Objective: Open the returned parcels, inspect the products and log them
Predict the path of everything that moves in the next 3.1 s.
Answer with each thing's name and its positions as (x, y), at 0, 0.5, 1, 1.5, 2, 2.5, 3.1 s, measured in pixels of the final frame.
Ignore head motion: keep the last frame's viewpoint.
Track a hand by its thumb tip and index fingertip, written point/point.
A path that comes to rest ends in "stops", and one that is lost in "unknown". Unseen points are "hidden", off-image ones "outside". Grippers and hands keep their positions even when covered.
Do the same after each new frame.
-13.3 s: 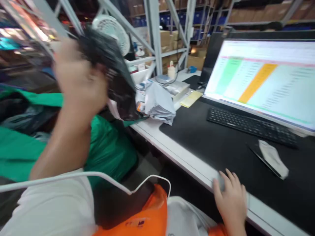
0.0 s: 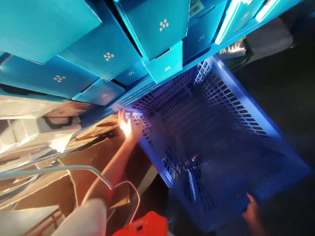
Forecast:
blue plastic crate: (207, 141) (197, 143) (180, 132) (185, 130) (182, 121) (178, 118) (183, 113)
left hand: (143, 120)/(131, 112) (140, 129)/(136, 127) unknown

